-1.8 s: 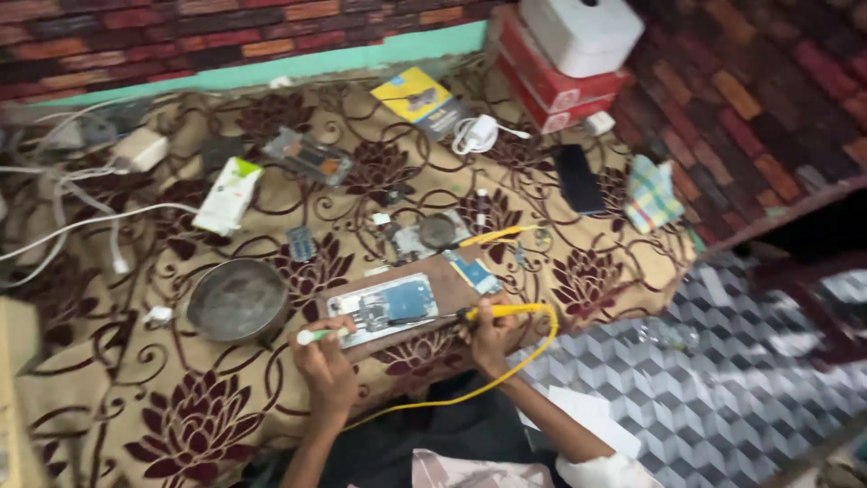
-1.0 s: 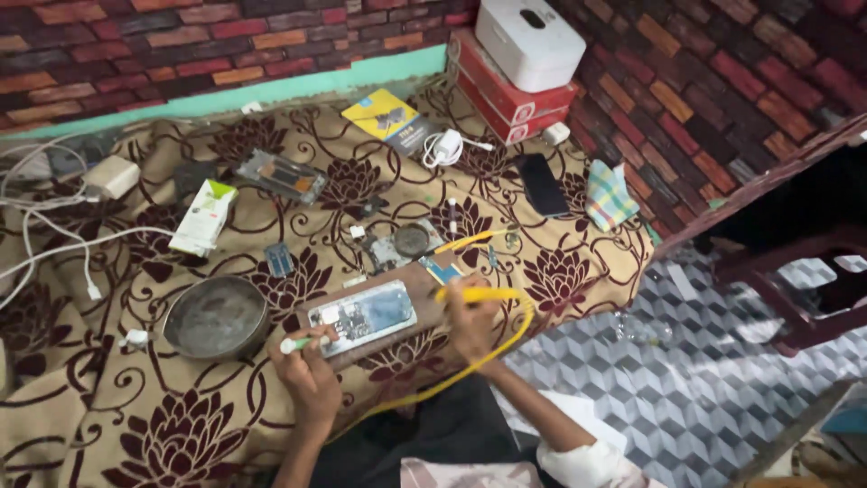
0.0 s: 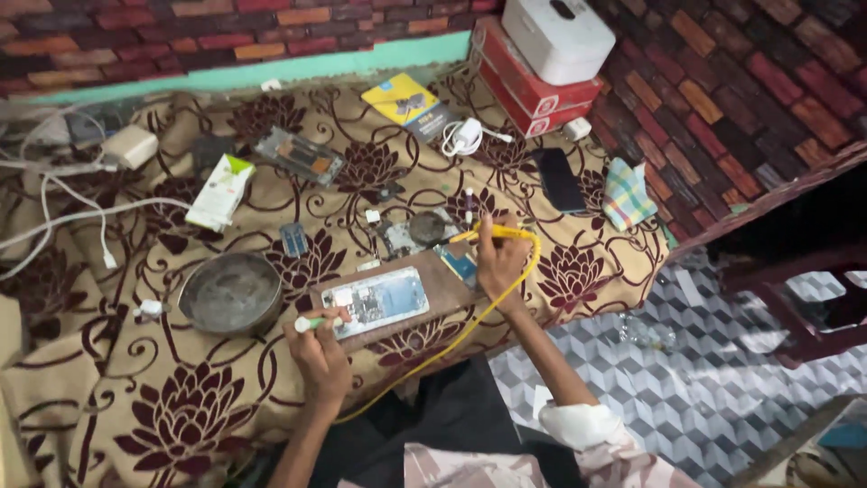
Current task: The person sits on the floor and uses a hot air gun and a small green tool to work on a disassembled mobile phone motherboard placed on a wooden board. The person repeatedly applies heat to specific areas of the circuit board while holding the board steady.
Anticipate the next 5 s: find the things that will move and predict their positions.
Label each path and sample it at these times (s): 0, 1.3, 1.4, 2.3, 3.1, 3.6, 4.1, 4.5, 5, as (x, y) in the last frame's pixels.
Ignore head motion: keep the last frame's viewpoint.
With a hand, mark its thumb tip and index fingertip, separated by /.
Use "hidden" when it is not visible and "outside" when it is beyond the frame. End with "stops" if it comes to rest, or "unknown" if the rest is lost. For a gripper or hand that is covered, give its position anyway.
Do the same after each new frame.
yellow soldering iron: (488, 232) (484, 233) (485, 232) (472, 311) (467, 313) (465, 314) (446, 316) (429, 299) (421, 299)
small green screwdriver with white cap: (316, 323) (317, 321) (318, 324) (308, 329) (309, 330) (308, 326) (309, 328) (307, 329) (299, 327)
left hand: (329, 318)/(337, 313) (331, 319)/(341, 322) (331, 319)/(340, 321) (325, 323)/(330, 323) (321, 322)/(328, 322) (323, 324)/(330, 324) (321, 322)/(329, 325) (317, 323)/(322, 320) (312, 324)/(320, 322)
right hand: (487, 217)/(486, 230) (481, 220)/(481, 233) (480, 222)/(481, 234) (486, 296)/(476, 303) (481, 298)/(473, 307) (473, 302)/(473, 311) (438, 303)/(447, 313) (415, 299)/(412, 293) (408, 297)/(413, 299)

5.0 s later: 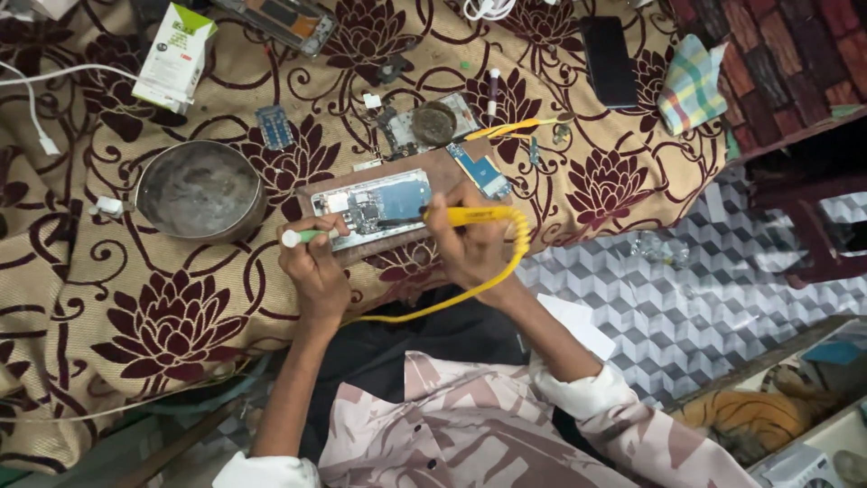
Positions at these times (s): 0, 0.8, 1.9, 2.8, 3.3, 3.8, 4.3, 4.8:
yellow soldering iron: (450, 216) (488, 228) (476, 233) (478, 238) (583, 213) (648, 213) (561, 169) (525, 136)
right hand: (435, 211)/(440, 214) (511, 213)/(501, 219) (473, 217)/(480, 228) (483, 221)/(481, 234) (595, 217)/(590, 230) (646, 217)/(649, 238) (580, 160)/(554, 167) (529, 133)/(520, 143)

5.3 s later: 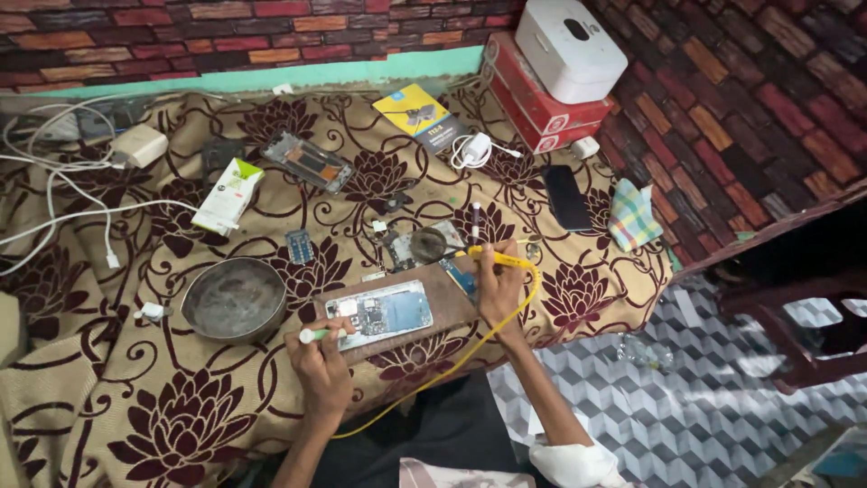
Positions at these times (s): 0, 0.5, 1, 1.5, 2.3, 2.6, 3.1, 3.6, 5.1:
yellow soldering iron: (485, 253) (484, 256) (485, 281) (474, 317) (466, 314) (466, 315) (457, 315) (443, 291) (430, 276)
right hand: (487, 244)/(484, 254) (490, 244)/(486, 257) (500, 276)/(479, 270) (498, 307)/(476, 308) (481, 309)/(468, 310) (482, 308)/(469, 309) (472, 306)/(459, 307) (443, 284)/(442, 290) (420, 272)/(422, 286)

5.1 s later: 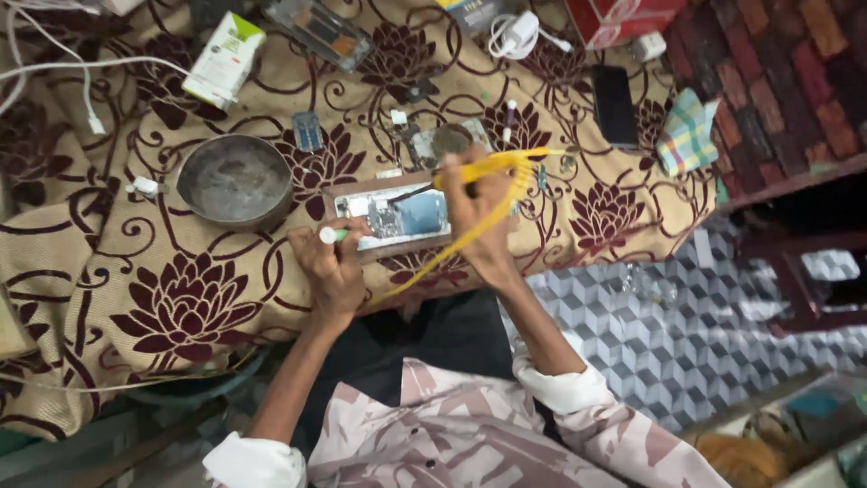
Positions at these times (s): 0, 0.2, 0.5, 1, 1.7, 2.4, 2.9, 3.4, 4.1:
yellow soldering iron: (463, 175) (583, 291) (553, 306) (597, 313) (554, 316) (597, 321) (540, 235) (493, 211) (486, 222)
small green screwdriver with white cap: (339, 235) (326, 237) (328, 231) (324, 232) (316, 231) (323, 229) (334, 227) (336, 239) (333, 241)
left hand: (354, 228)/(357, 230) (346, 228)/(347, 229) (349, 226)/(346, 228) (342, 236)/(338, 229) (337, 228)/(333, 224) (342, 226)/(341, 226) (350, 225)/(349, 224) (351, 231)/(355, 233) (352, 235)/(354, 231)
right hand: (453, 169)/(453, 186) (595, 274)/(591, 267) (570, 290)/(561, 305) (624, 308)/(606, 313) (568, 306)/(558, 313) (621, 319)/(603, 319) (578, 230)/(548, 236) (519, 199)/(498, 204) (515, 208)/(497, 214)

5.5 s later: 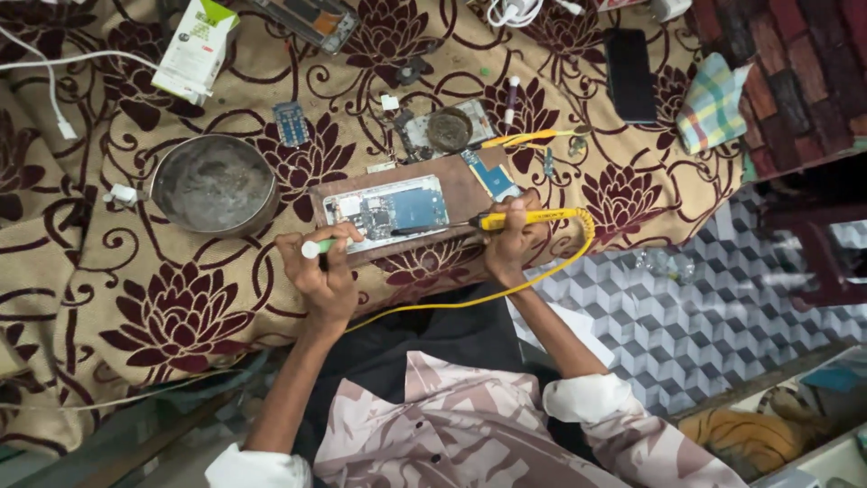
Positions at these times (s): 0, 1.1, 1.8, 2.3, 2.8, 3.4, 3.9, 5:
yellow soldering iron: (496, 221) (466, 216) (467, 219) (541, 196) (524, 147) (530, 136) stops
left hand: (345, 239)/(347, 235) (343, 240)/(348, 234) (343, 241)/(347, 243) (324, 249)/(334, 235) (336, 248)/(336, 236) stops
right hand: (519, 202)/(511, 212) (441, 215)/(430, 197) (461, 204)/(468, 210) (565, 188)/(549, 189) (534, 132)/(530, 147) (538, 121)/(535, 137) (536, 120)/(530, 136) (545, 113)/(538, 134)

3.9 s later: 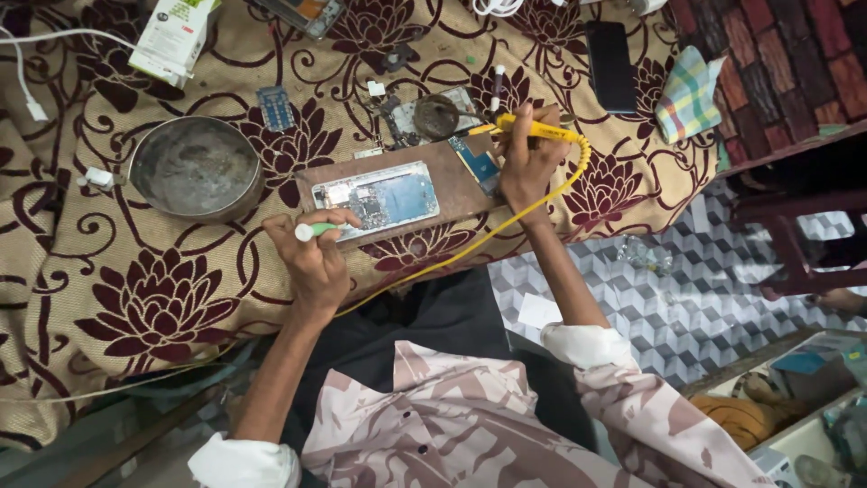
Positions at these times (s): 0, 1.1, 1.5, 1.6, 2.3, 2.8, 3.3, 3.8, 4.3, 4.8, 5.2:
yellow soldering iron: (512, 125) (517, 123) (513, 120) (515, 122) (512, 115) (544, 126) (499, 196) (487, 201) stops
right hand: (523, 109)/(517, 126) (532, 102)/(525, 122) (526, 98)/(521, 114) (530, 99)/(523, 112) (518, 97)/(517, 117) (559, 118)/(552, 124) (534, 178)/(505, 188) (522, 185)/(501, 191) (520, 193)/(499, 197) stops

